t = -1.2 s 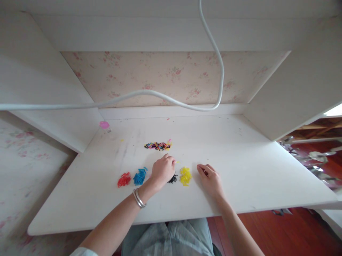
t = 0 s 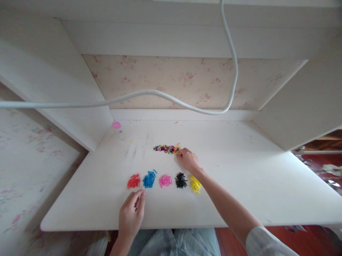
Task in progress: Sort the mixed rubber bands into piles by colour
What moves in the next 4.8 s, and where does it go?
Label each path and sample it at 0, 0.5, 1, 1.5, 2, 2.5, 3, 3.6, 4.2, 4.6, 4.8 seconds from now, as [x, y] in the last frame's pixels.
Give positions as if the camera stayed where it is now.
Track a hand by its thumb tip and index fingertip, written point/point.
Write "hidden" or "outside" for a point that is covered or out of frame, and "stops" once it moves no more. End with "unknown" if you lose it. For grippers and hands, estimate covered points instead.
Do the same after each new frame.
yellow rubber band: [177, 152] [181, 152] [198, 168] hidden hidden hidden hidden hidden hidden hidden hidden
yellow rubber band: hidden hidden hidden hidden hidden hidden [172, 151] [199, 175] hidden hidden hidden
left hand: [143, 196]/[144, 194] [145, 197]/[146, 193] [145, 195]/[145, 194] [169, 176]/[170, 177] [181, 155]/[177, 154] [178, 152]/[175, 152] [173, 152]/[172, 153] [199, 172]/[196, 176] [141, 194]/[143, 195] [140, 196]/[140, 201] [140, 196]/[140, 203]
right hand: [179, 154]/[178, 154] [183, 153]/[181, 155] [201, 168]/[198, 169] [206, 175]/[202, 175] [209, 175]/[204, 176] [209, 175]/[204, 176] [209, 175]/[203, 176] [210, 175]/[204, 175] [188, 162]/[185, 160] [179, 153]/[178, 154] [179, 154]/[178, 155]

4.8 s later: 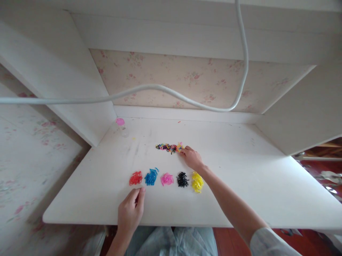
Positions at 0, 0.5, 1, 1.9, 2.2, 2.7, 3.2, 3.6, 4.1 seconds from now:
black rubber band: hidden hidden hidden hidden hidden [171, 150] [175, 153] [184, 173] hidden
left hand: [142, 193]/[142, 199] [143, 193]/[143, 196] [143, 193]/[144, 196] [160, 179]/[159, 179] [171, 159]/[169, 159] [173, 153]/[171, 153] [176, 156]/[175, 156] [184, 171]/[181, 177] [154, 185]/[154, 185]
right hand: [181, 153]/[180, 154] [183, 153]/[183, 155] [187, 156]/[185, 158] [209, 171]/[205, 173] [211, 172]/[207, 174] [212, 171]/[207, 173] [211, 171]/[207, 173] [212, 172]/[207, 174] [199, 166]/[196, 168]

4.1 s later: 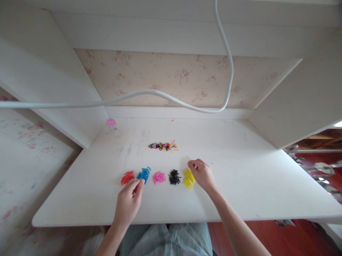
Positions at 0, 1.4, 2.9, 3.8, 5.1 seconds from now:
black rubber band: hidden hidden [161, 149] [177, 172] hidden
left hand: [143, 184]/[144, 184] [144, 189]/[145, 189] [163, 151]/[161, 151] [176, 176]/[177, 177] [133, 194]/[134, 190]
right hand: [190, 163]/[187, 165] [197, 170]/[193, 170] [202, 167]/[197, 169] [200, 166]/[196, 169] [162, 168]/[160, 172]

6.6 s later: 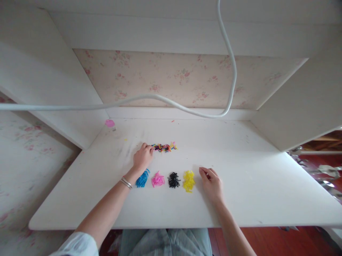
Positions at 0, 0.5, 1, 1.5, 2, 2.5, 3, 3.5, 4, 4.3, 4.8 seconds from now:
pink rubber band: [153, 148] [156, 166] hidden hidden hidden hidden hidden hidden hidden hidden hidden
black rubber band: hidden hidden hidden hidden [164, 154] [163, 170] hidden hidden hidden hidden hidden
pink rubber band: hidden hidden hidden hidden hidden hidden hidden [155, 149] [152, 160] [157, 173] hidden
left hand: [153, 149]/[153, 150] [155, 163]/[156, 165] [151, 171]/[153, 173] [132, 199]/[135, 195] [134, 200]/[137, 194] [135, 200]/[138, 195] [148, 165]/[149, 166] [156, 151]/[155, 151] [150, 161]/[150, 163] [156, 173]/[156, 178] [137, 188]/[138, 185]
right hand: [201, 170]/[198, 170] [201, 170]/[198, 171] [198, 169]/[196, 170] [162, 158]/[163, 160] [165, 156]/[165, 160] [164, 170]/[162, 175] [198, 174]/[195, 175] [198, 173]/[195, 174] [198, 173]/[194, 175] [198, 174]/[194, 175] [194, 170]/[191, 172]

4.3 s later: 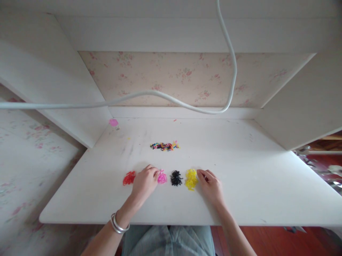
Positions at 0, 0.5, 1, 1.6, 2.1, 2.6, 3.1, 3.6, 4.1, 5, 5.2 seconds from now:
yellow rubber band: hidden hidden [178, 147] [187, 153] [195, 169] hidden hidden hidden hidden hidden hidden
yellow rubber band: hidden hidden hidden hidden hidden [179, 146] [181, 144] [192, 164] hidden hidden hidden
left hand: [158, 171]/[158, 176] [140, 185]/[141, 182] [128, 193]/[129, 190] [130, 193]/[130, 189] [132, 193]/[132, 189] [131, 192]/[131, 190] [131, 192]/[131, 189] [132, 192]/[132, 189] [148, 179]/[148, 177] [168, 151]/[166, 152] [167, 155]/[166, 154]
right hand: [200, 172]/[196, 174] [196, 169]/[193, 171] [181, 150]/[179, 149] [188, 152]/[186, 154] [197, 169]/[195, 170] [183, 150]/[180, 145] [183, 147]/[181, 148] [195, 164]/[192, 166] [200, 169]/[197, 170] [204, 165]/[201, 167] [204, 165]/[201, 166]

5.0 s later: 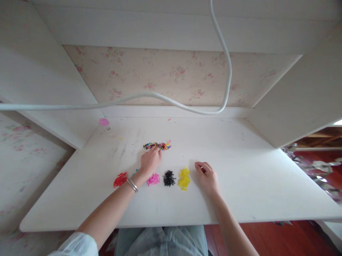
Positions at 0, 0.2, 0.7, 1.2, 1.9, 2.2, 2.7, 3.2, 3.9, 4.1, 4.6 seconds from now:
black rubber band: [159, 149] [159, 151] [168, 171] hidden hidden hidden hidden hidden hidden hidden hidden
blue rubber band: hidden hidden hidden hidden [170, 148] [170, 148] [171, 146] [169, 149] [141, 168] hidden hidden
left hand: [161, 151]/[159, 152] [160, 155]/[159, 154] [166, 172]/[164, 176] [136, 186]/[138, 182] [130, 196]/[133, 192] [130, 196]/[133, 192] stops
right hand: [197, 165]/[194, 166] [197, 165]/[194, 165] [197, 165]/[194, 166] [182, 158]/[179, 156] [172, 149]/[171, 149] [173, 149]/[171, 149] [173, 147]/[172, 148] [170, 151]/[169, 152] [143, 166]/[141, 168] [161, 157]/[160, 159] [174, 149]/[172, 149]

